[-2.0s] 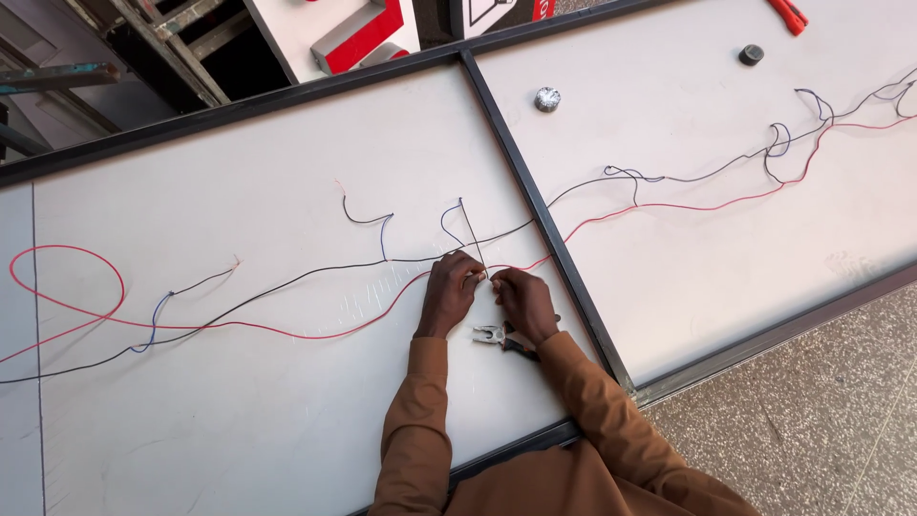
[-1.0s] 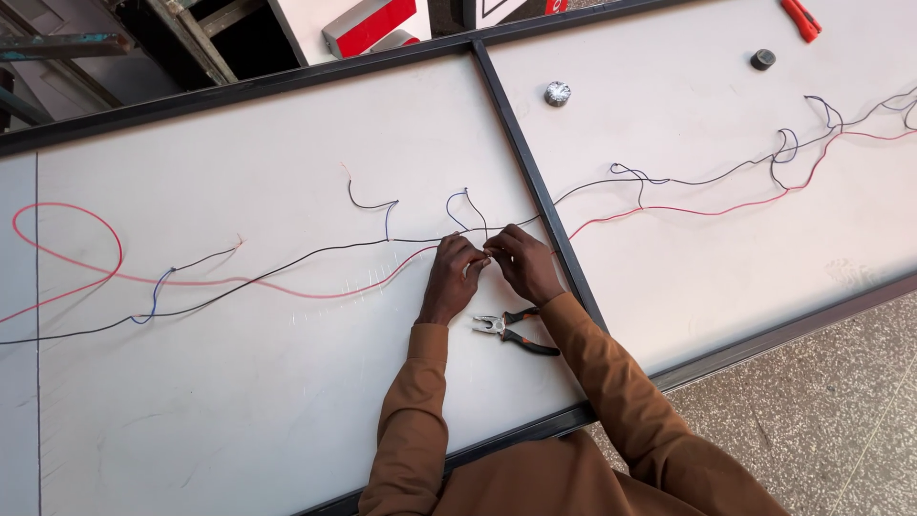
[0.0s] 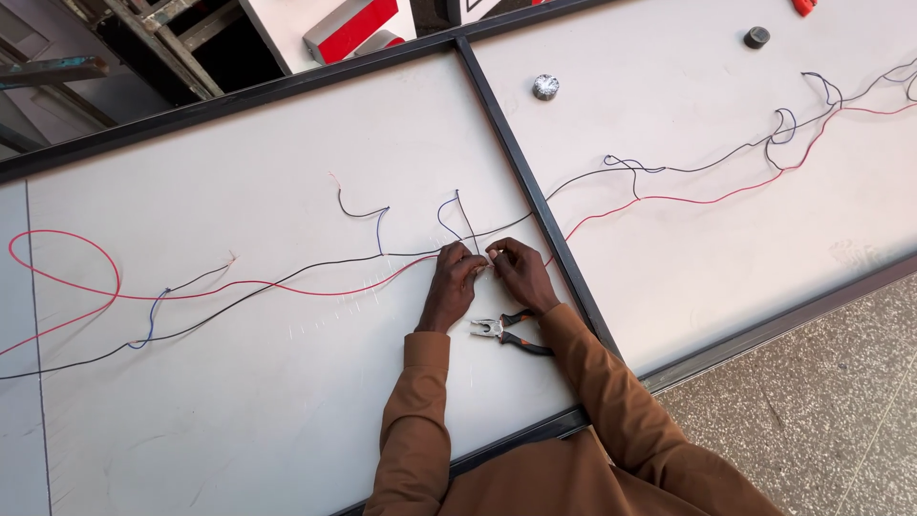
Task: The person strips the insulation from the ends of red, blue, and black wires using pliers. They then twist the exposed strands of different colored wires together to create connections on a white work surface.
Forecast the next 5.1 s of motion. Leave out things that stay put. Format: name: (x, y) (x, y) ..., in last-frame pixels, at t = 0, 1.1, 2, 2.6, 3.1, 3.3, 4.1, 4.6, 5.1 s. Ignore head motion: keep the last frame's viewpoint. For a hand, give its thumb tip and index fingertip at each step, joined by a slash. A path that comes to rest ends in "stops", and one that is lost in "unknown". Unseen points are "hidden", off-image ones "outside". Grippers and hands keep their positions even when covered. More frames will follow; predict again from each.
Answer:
long red wire: (484, 259) (478, 259) (460, 261) (458, 254) (456, 253) (457, 254) (458, 260) (452, 253) (452, 253)
left hand: (481, 265)/(486, 267) (483, 264)/(480, 260) (456, 263)/(464, 264) (455, 259)/(456, 257) (450, 253)/(454, 251) (449, 255)/(452, 256) (451, 258)/(455, 257) (442, 253)/(450, 254) (443, 254)/(452, 254)
right hand: (493, 251)/(485, 253) (486, 248)/(488, 255) (466, 265)/(465, 268) (461, 251)/(466, 243) (460, 249)/(459, 263) (471, 264)/(464, 245) (462, 256)/(464, 254) (456, 251)/(455, 261) (459, 256)/(460, 250)

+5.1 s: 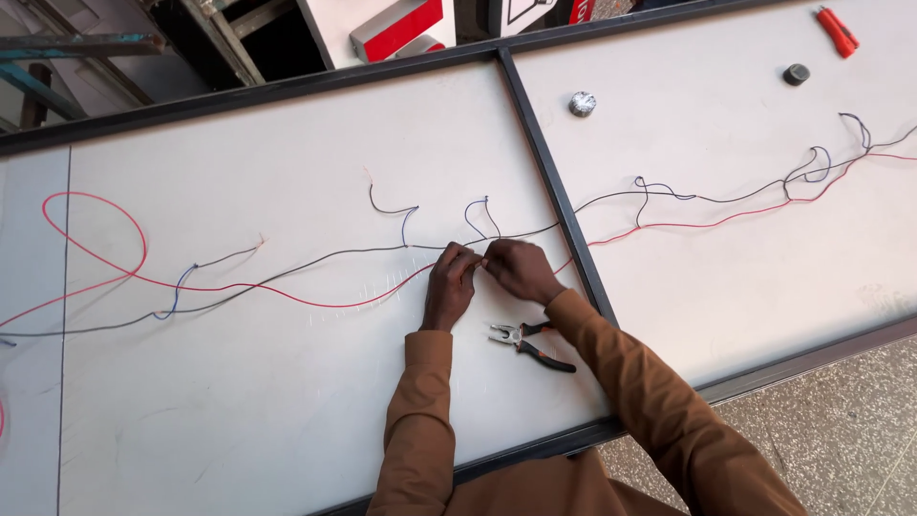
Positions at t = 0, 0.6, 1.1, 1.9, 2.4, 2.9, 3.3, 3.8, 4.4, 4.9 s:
long red wire: (481, 261) (483, 260) (490, 265) (500, 268) (487, 275) (435, 281) (410, 274) (378, 275) (362, 270) (352, 277)
pliers with black and orange handles: (521, 338) (521, 338) (521, 338) (521, 338) (521, 338) (521, 338) (521, 338) (504, 327) (390, 323) (373, 297)
left hand: (473, 260)/(482, 261) (480, 258)/(483, 261) (484, 265)/(487, 269) (493, 271)/(499, 270) (483, 272)/(472, 275) (374, 297)/(376, 295) (355, 286)/(352, 279) (332, 285)/(328, 271) (332, 275)/(329, 249) (332, 281)/(331, 257)
right hand: (488, 265)/(489, 258) (496, 266)/(489, 260) (493, 264)/(495, 277) (506, 265)/(504, 273) (495, 272)/(495, 266) (497, 261)/(502, 258) (526, 307)/(532, 279) (503, 312)/(498, 296) (382, 341)/(382, 310) (358, 311)/(362, 293)

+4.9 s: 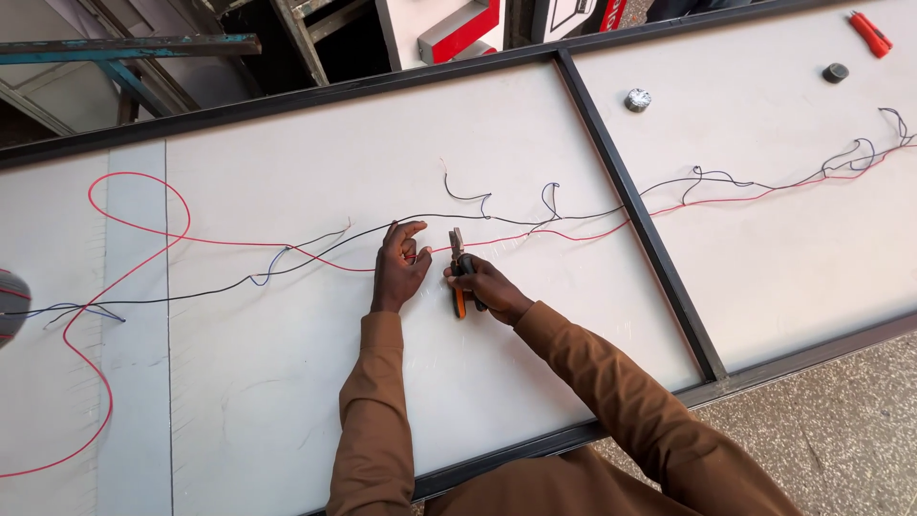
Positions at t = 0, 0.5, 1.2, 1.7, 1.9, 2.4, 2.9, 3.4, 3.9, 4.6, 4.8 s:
long red wire: (444, 248) (453, 251) (485, 254) (480, 257) (481, 255) (492, 261) (474, 219) (467, 215) (512, 238) stops
pliers with black and orange handles: (460, 268) (476, 268) (490, 266) (492, 266) (503, 267) (502, 266) (482, 312) (502, 322) stops
left hand: (425, 252)/(426, 228) (431, 259)/(438, 275) (453, 241)/(465, 236) (440, 244)/(450, 238) (462, 266)/(472, 280) (487, 264)/(485, 255) (462, 223)/(468, 221) (455, 216)/(459, 220) (501, 240)/(509, 240) (504, 247)/(508, 247) (501, 246)/(505, 246)
right hand: (448, 280)/(446, 266) (463, 275)/(459, 261) (479, 286)/(476, 268) (477, 287)/(478, 264) (489, 285)/(489, 262) (497, 294)/(492, 266) (473, 307)/(471, 274) (456, 245)/(457, 237) (524, 248)/(520, 241) (521, 255)/(517, 251) (517, 236)/(510, 237)

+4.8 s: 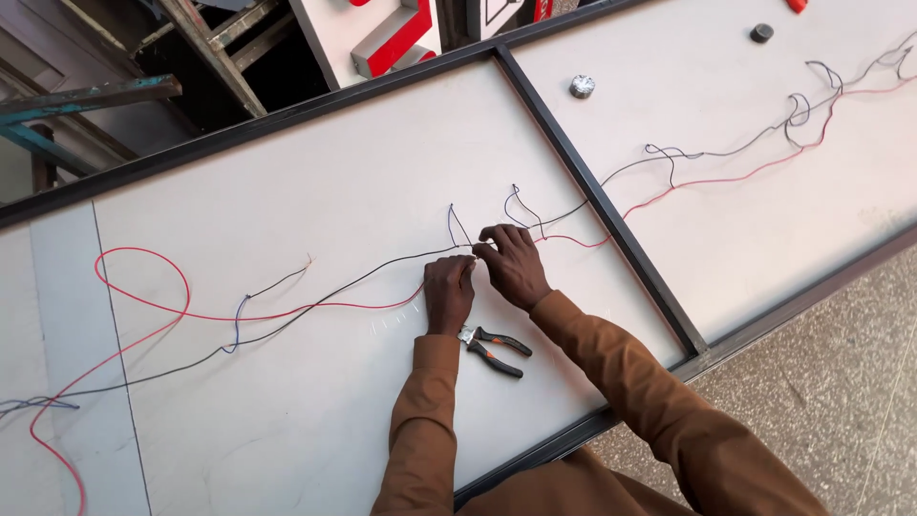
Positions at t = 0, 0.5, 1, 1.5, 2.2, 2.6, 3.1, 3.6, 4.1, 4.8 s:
right hand: (485, 250)/(478, 253) (483, 250)/(479, 248) (478, 250)/(478, 248) (482, 259)/(483, 265) (483, 268)/(477, 263) (478, 252)/(480, 256) (480, 276)/(476, 269) (487, 254)/(487, 256) (481, 270)/(479, 266) (480, 276)/(482, 260)

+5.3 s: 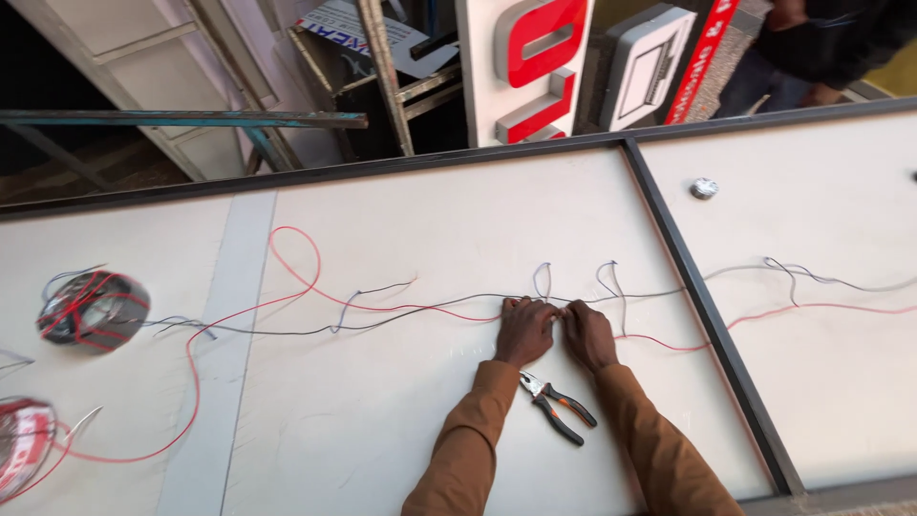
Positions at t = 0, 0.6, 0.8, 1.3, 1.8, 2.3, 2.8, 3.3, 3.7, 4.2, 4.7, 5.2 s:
right hand: (563, 308)/(567, 315) (584, 315)/(574, 321) (574, 325)/(581, 321) (563, 334)/(560, 326) (560, 328)/(557, 337) (559, 333)/(564, 330) (570, 314)/(568, 319) (560, 331)/(562, 329) (572, 334)/(571, 326) (560, 324)/(562, 332) (564, 334)/(563, 331) (561, 333)/(564, 343)

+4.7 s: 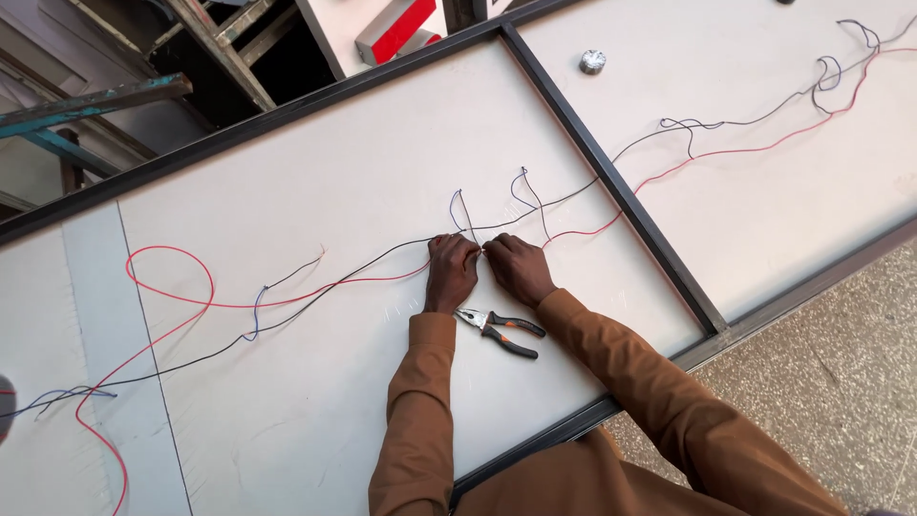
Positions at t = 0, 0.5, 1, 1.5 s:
long red wire: (481, 249) (483, 250) (467, 255) (426, 273)
left hand: (479, 251)/(479, 251) (482, 247)/(482, 248) (449, 266)/(440, 272) (338, 322)/(319, 341)

